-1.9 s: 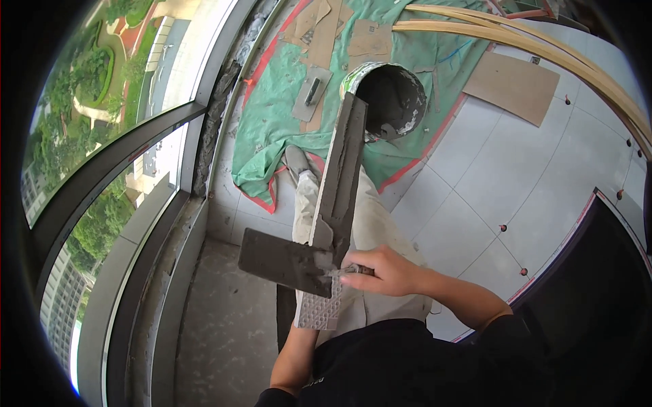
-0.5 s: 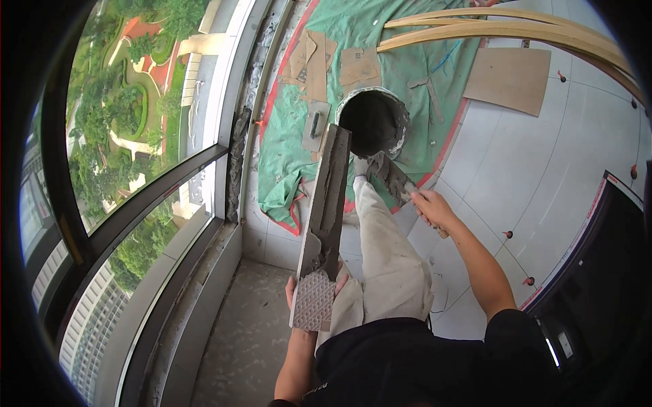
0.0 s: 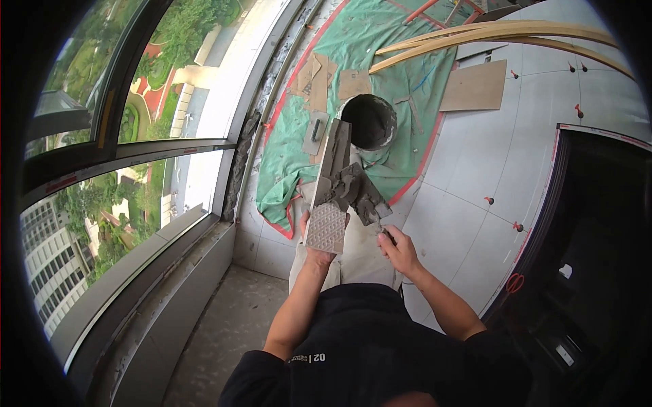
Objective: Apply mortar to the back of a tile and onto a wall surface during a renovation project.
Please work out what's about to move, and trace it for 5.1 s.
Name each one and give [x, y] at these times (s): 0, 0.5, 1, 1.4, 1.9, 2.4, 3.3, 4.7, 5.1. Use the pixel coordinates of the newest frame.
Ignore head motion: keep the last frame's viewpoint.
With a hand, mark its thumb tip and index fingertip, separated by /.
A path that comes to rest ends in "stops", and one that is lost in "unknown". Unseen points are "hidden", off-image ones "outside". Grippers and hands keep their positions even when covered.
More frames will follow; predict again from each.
long narrow white tile: [332, 178] [332, 185] [327, 184] [329, 183] [327, 187] [327, 191] [332, 187] [328, 180] [337, 171]
wooden-handled trowel: [373, 211] [371, 256] [375, 223] [369, 183] [370, 238] [361, 278] [348, 254] [354, 197] [366, 165]
left hand: [305, 211]/[327, 203] [305, 210]/[325, 198] [306, 219]/[324, 205] [308, 220]/[326, 204] [311, 214]/[328, 200] [312, 207]/[328, 194] [312, 204]/[332, 194] [297, 205]/[320, 192] [295, 208]/[316, 195]
right hand: [380, 235]/[380, 236] [372, 275]/[378, 266] [396, 222]/[405, 220] [379, 173]/[389, 177] [376, 222]/[389, 239] [370, 274]/[382, 287] [363, 254]/[370, 269] [372, 194]/[373, 209] [367, 164]/[367, 175]

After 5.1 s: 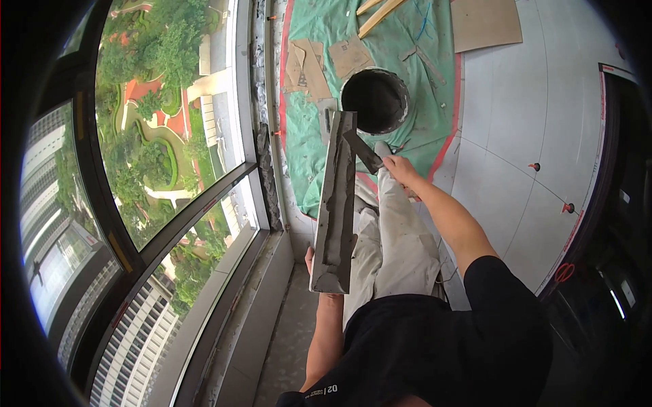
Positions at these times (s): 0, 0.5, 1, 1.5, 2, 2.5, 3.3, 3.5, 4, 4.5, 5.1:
long narrow white tile: [337, 195] [329, 196] [336, 196] [345, 201] [341, 204] [343, 199] [341, 210] [344, 210] [342, 213] [329, 215] [333, 204]
wooden-handled trowel: [374, 161] [362, 150] [387, 122] [363, 120] [350, 150] [365, 203] [381, 132] [371, 124] [399, 117] [376, 121] [374, 131]
left hand: [306, 252]/[324, 229] [307, 252]/[320, 229] [317, 219]/[347, 205] [323, 213]/[355, 200] [326, 220]/[351, 206] [327, 216]/[351, 202] [324, 239]/[353, 231] [325, 248]/[355, 238] [327, 245]/[355, 234] [323, 244]/[348, 234] [320, 241]/[348, 230]
right hand: [375, 161]/[380, 170] [369, 144]/[371, 156] [390, 120]/[398, 134] [365, 119]/[378, 120] [353, 139]/[365, 136] [376, 201]/[387, 192] [389, 124]/[395, 139] [378, 116]/[386, 131] [395, 124]/[408, 128] [386, 113]/[390, 113] [381, 126]/[393, 136]

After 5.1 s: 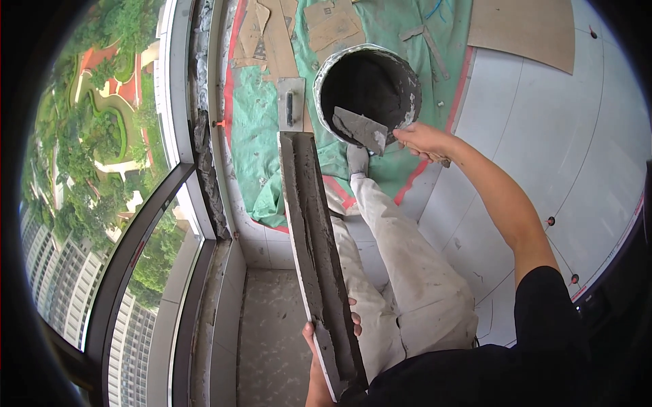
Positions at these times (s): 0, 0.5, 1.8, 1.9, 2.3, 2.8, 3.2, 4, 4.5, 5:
long narrow white tile: [317, 256] [326, 247] [331, 244] [329, 243] [334, 248] [332, 244] [328, 249] [330, 268] [336, 262] [335, 256]
wooden-handled trowel: [379, 137] [371, 148] [371, 145] [376, 136] [389, 142] [398, 137] [401, 179] [372, 321] [399, 383] [407, 229]
left hand: [305, 323]/[338, 293] [301, 304]/[341, 279] [306, 296]/[344, 272] [305, 297]/[343, 273] [310, 314]/[346, 290] [307, 302]/[345, 278] [302, 292]/[346, 268] [306, 283]/[330, 270] [306, 272]/[332, 260] [304, 270]/[328, 257]
right hand: [393, 133]/[405, 149] [391, 159]/[390, 157] [383, 158]/[390, 148] [387, 148]/[397, 140] [406, 145]/[416, 152] [411, 147]/[422, 153] [419, 187]/[419, 196] [399, 323]/[405, 318] [425, 378]/[433, 367] [417, 229]/[425, 233]

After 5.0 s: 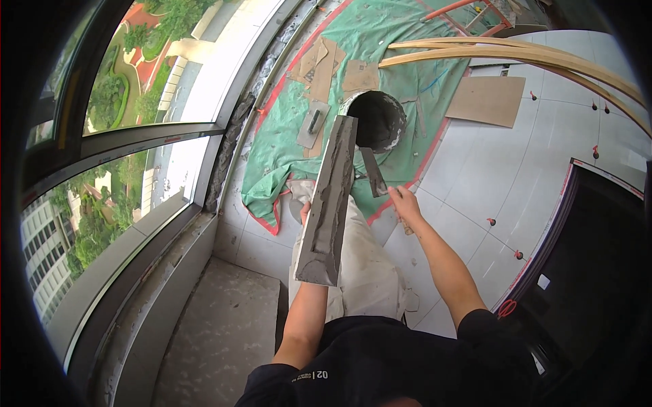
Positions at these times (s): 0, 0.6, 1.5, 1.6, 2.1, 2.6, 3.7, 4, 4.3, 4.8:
long narrow white tile: [330, 193] [327, 194] [337, 188] [341, 187] [345, 183] [318, 195] [234, 258] [226, 268] [225, 254] [242, 233]
wooden-handled trowel: [381, 185] [404, 198] [401, 166] [381, 157] stops
left hand: [302, 202]/[325, 193] [308, 191]/[332, 176] [321, 166]/[351, 157] [325, 163]/[355, 157] [327, 161]/[353, 163] [313, 182]/[327, 189] [245, 280]/[228, 254] [244, 293]/[224, 269] [242, 292]/[221, 267] [252, 284]/[228, 254]
right hand: [387, 188]/[391, 198] [407, 201]/[406, 212] [399, 184]/[402, 183] [397, 173]/[398, 172] [387, 171]/[389, 172] [401, 192]/[402, 198] [382, 247]/[382, 251] [374, 222]/[375, 226] [317, 149]/[323, 151] [274, 124]/[289, 115]

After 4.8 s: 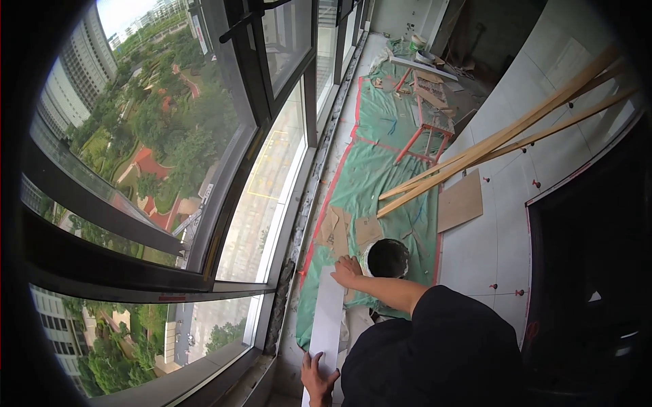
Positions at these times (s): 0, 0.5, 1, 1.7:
long narrow white tile: [325, 341] [329, 342] [329, 342] [308, 347]
left hand: [338, 370]/[320, 353] [343, 370]/[327, 354] [343, 376]/[326, 360] [314, 375]/[311, 353]
right hand: [330, 275]/[338, 268] [339, 274]/[346, 266] [337, 233]/[339, 217] [387, 207]/[386, 201]

